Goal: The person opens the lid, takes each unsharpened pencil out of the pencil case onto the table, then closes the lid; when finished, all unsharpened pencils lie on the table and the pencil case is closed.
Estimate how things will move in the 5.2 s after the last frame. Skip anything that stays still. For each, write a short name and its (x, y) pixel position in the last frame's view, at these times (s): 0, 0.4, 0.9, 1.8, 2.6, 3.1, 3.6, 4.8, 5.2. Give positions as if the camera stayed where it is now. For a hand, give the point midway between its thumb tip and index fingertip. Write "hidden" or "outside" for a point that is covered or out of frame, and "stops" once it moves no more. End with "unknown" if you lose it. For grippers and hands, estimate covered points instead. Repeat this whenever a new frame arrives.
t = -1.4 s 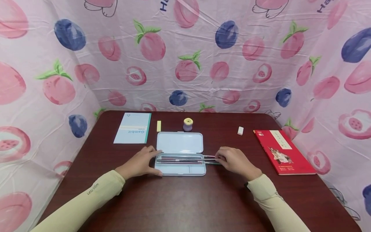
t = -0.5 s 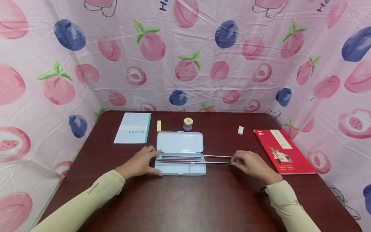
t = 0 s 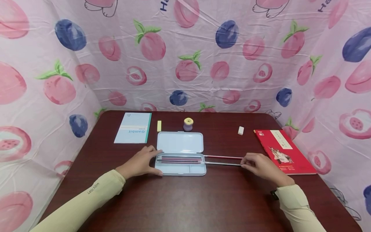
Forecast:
dark pencil: (221, 164) (225, 164) (229, 167) (227, 168) (226, 166) hidden hidden hidden hidden
right hand: (245, 167) (248, 167) (253, 169) (249, 171) (230, 159) (210, 158) (204, 160) stops

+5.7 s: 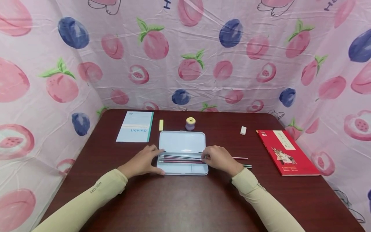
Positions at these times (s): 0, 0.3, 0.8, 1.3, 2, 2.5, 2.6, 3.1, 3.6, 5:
dark pencil with eraser tip: (183, 157) (185, 157) (192, 159) (201, 160) (212, 162) (221, 164) (223, 164) (229, 165) (233, 167) (231, 170)
right hand: (205, 160) (208, 159) (216, 160) (224, 161) (235, 164) (243, 167) (245, 168) (251, 170) (256, 171) (235, 162)

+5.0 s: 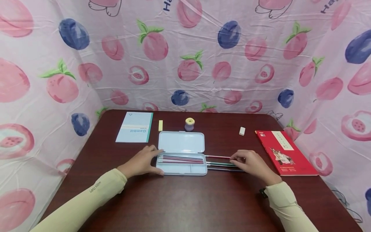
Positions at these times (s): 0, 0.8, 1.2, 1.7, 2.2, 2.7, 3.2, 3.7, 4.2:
dark blue pencil: (182, 157) (182, 157) (182, 157) (182, 157) (182, 158) (182, 157) (183, 158) (192, 156) (203, 153)
right hand: (234, 162) (209, 160) (204, 161) (203, 161) (203, 161) (204, 161) (206, 158) (213, 156) (226, 155)

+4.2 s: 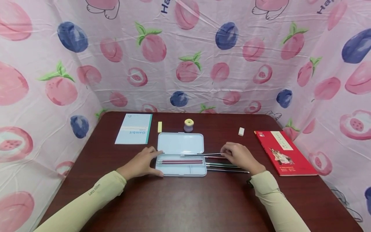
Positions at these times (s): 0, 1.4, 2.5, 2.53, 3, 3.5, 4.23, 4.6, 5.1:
dark blue pencil: (202, 154) (224, 151) stops
right hand: (225, 155) (248, 154) (242, 153) (242, 153) (241, 153) (227, 148) (202, 161) stops

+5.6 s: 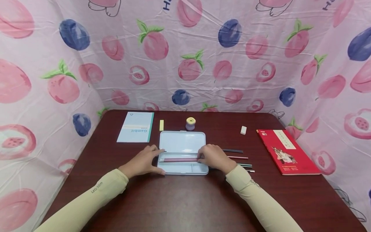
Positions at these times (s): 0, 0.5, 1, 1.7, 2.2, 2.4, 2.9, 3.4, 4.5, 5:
red pencil: (183, 159) (183, 159) (186, 157) (198, 161) (205, 162) (209, 163) (218, 167) (224, 170) (229, 173) (229, 174)
right hand: (201, 161) (202, 160) (205, 158) (219, 161) (229, 164) (232, 166) (241, 170) (247, 173) (251, 176) (250, 172)

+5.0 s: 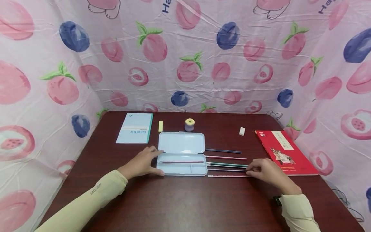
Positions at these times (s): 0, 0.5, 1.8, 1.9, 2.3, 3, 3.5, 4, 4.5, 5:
red pencil: (182, 162) (182, 162) (182, 162) (182, 162) (182, 161) (183, 161) (185, 160) (193, 161) (203, 164) (209, 167)
right hand: (249, 173) (229, 159) (201, 162) (201, 162) (201, 161) (202, 160) (206, 159) (216, 160) (225, 164) (233, 168)

